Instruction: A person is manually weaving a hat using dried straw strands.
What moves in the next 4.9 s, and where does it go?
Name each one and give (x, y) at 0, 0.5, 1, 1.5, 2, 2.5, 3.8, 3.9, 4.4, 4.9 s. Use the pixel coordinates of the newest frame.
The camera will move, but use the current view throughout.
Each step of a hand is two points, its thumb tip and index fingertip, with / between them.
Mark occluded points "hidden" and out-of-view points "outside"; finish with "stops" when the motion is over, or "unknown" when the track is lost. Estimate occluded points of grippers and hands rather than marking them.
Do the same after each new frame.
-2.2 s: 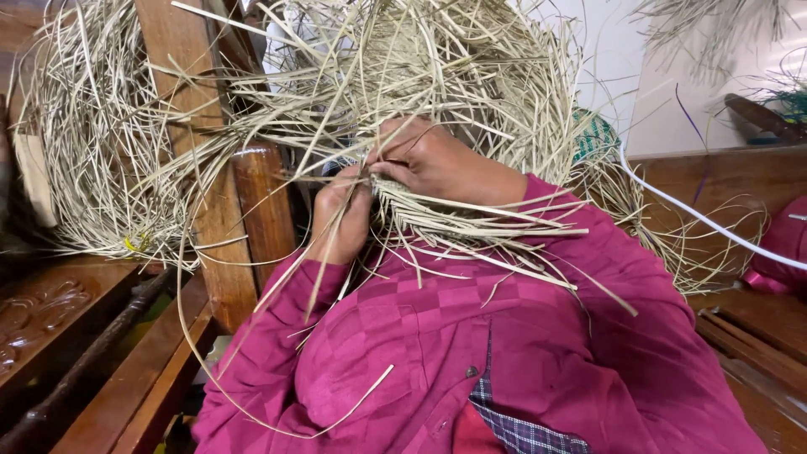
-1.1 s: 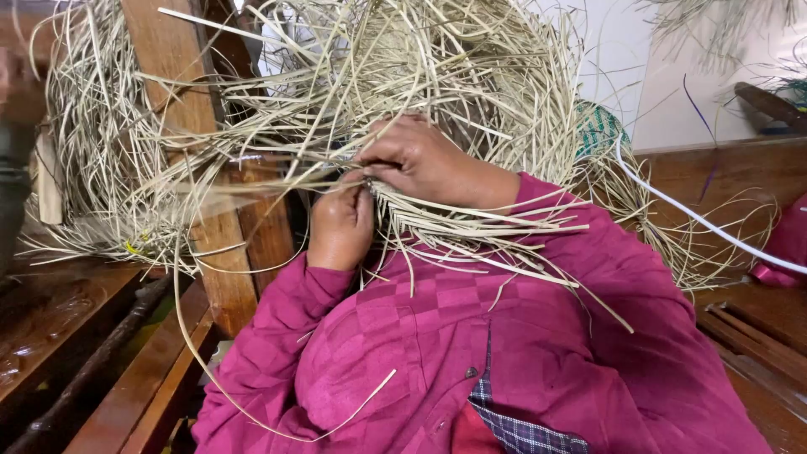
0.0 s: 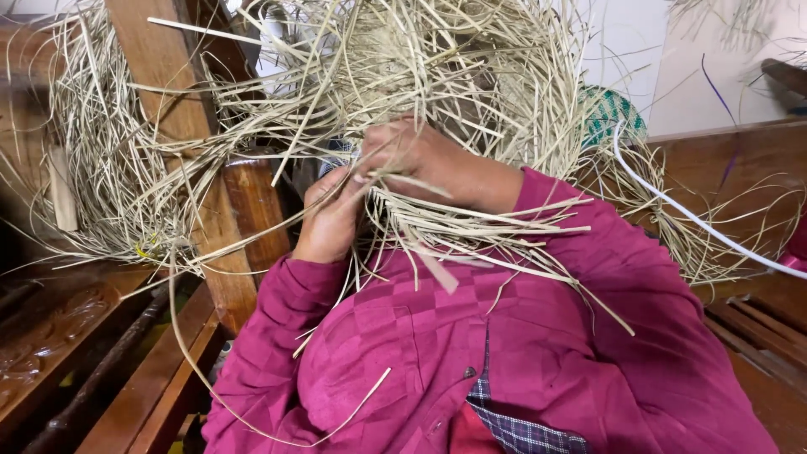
left hand: (370, 171)/(379, 176) (369, 166)/(372, 173) (370, 168)/(374, 182) (362, 161)/(370, 168) (364, 160)/(371, 168) (364, 164)/(366, 164) (359, 152)/(364, 166) (360, 153)/(364, 167) (367, 153)/(372, 160) (368, 151)/(369, 152)
right hand: (373, 174)/(359, 170) (396, 211)/(373, 185) (357, 171)/(340, 161) (398, 185)/(380, 178) (361, 162)/(349, 154) (367, 158)/(357, 158) (397, 173)/(380, 166) (396, 173)/(380, 166) (362, 153)/(351, 153) (379, 151)/(371, 148)

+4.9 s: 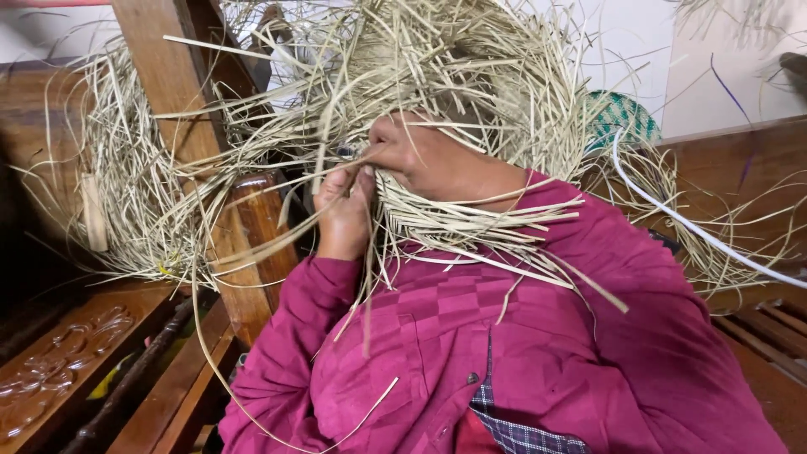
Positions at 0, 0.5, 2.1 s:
partly woven straw hat: (448, 103) (451, 102) (473, 109)
left hand: (371, 167)/(372, 167) (371, 169)/(371, 175) (355, 136)/(351, 146)
right hand: (380, 167)/(371, 164) (368, 163)/(366, 156) (425, 221)/(404, 217)

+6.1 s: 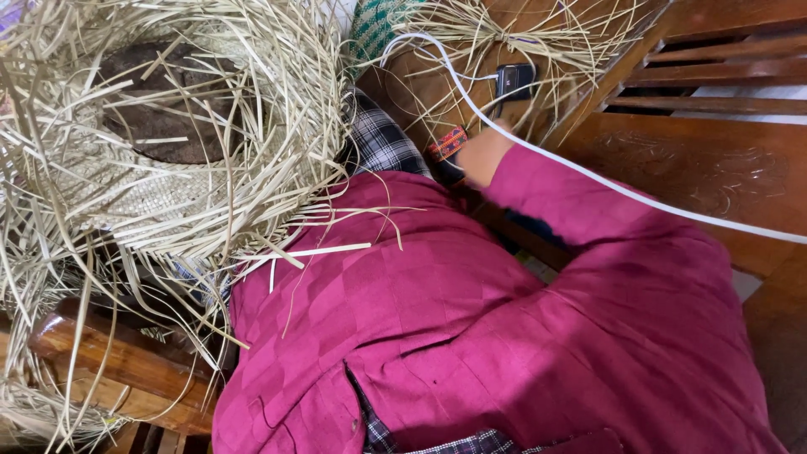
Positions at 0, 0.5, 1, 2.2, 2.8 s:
tied bundle of straw strands: (504, 35) (504, 35) (501, 46) (547, 48) (526, 46)
right hand: (476, 158)/(480, 171) (349, 222)/(342, 218) (490, 90)/(486, 101) (616, 26)/(630, 19) (484, 139)/(492, 146)

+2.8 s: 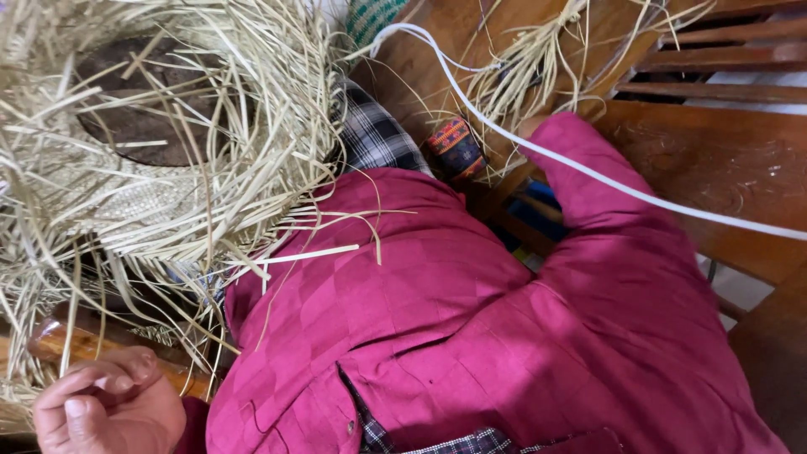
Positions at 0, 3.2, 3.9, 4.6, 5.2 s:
single long straw strand: hidden (575, 122) (585, 100) hidden hidden
left hand: (80, 404)/(91, 379) (75, 393)/(91, 372) (81, 393)/(89, 371) (72, 401)/(84, 376) (100, 172)/outside
right hand: (491, 132)/(498, 139) (598, 99)/(629, 92) (621, 84)/(624, 80) unknown

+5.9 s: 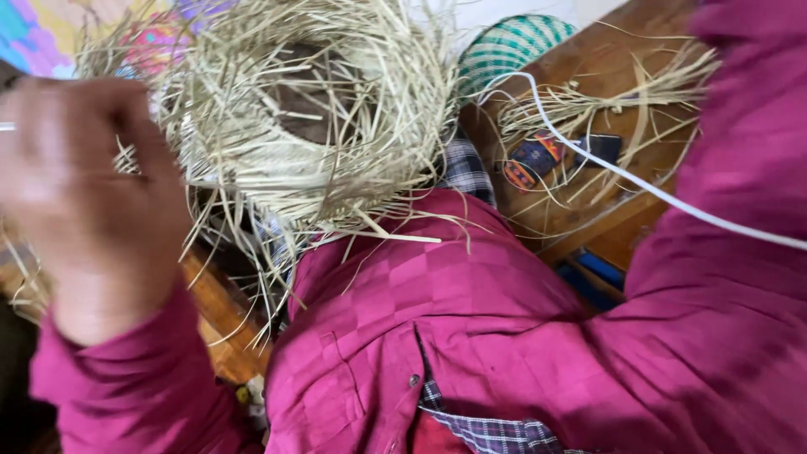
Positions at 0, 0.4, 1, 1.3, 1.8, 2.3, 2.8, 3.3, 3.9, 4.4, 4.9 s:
partly woven straw hat: (309, 107) (309, 107) (309, 107) (309, 107) (327, 105) (327, 104) (329, 104) (323, 102) (334, 106) (330, 102) (324, 104)
single long straw strand: (605, 177) (514, 63) (16, 128) (298, 247) (253, 212) (229, 232) (214, 267) hidden hidden hidden hidden
right hand: (439, 48)/(430, 50) (526, 124)/(521, 121) (535, 206)/(537, 218) (353, 239)/(345, 220) (266, 200)/(256, 204) (256, 159)/(254, 164) (255, 143)/(265, 154) (234, 167)/(246, 172) (245, 175)/(246, 176) (234, 175)/(237, 182) (236, 193)/(234, 191)

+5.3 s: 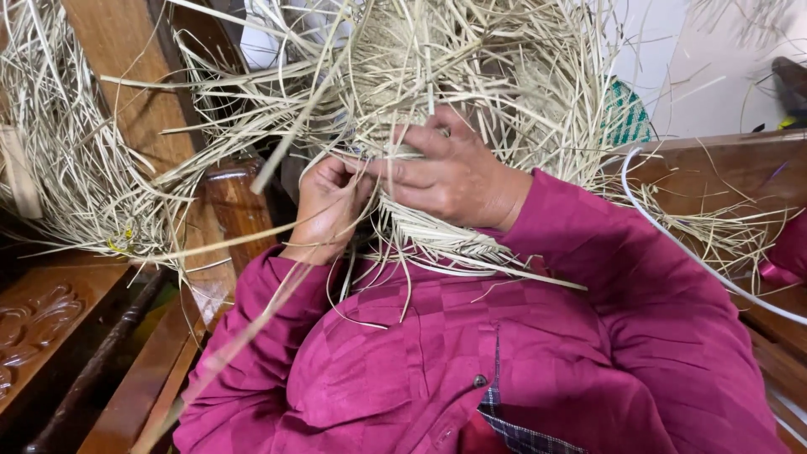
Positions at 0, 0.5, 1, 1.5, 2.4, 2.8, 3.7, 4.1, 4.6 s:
partly woven straw hat: (467, 101) (469, 102) (470, 102) (465, 108) (473, 106) (471, 105) (475, 105) (477, 107) (486, 104)
left hand: (376, 171)/(373, 176) (369, 165)/(373, 175) (373, 165)/(371, 166) (377, 169)/(377, 165) (378, 155)/(374, 160) (379, 158)/(378, 164) (375, 150)/(374, 162) (369, 161)/(366, 158) (278, 149)/(278, 147)
right hand: (383, 178)/(388, 183) (385, 179)/(387, 178) (398, 171)/(416, 173) (399, 180)/(390, 186) (391, 158)/(393, 155) (393, 167)/(402, 170) (425, 186)/(387, 197) (423, 201)/(398, 208) (432, 202)/(411, 208)

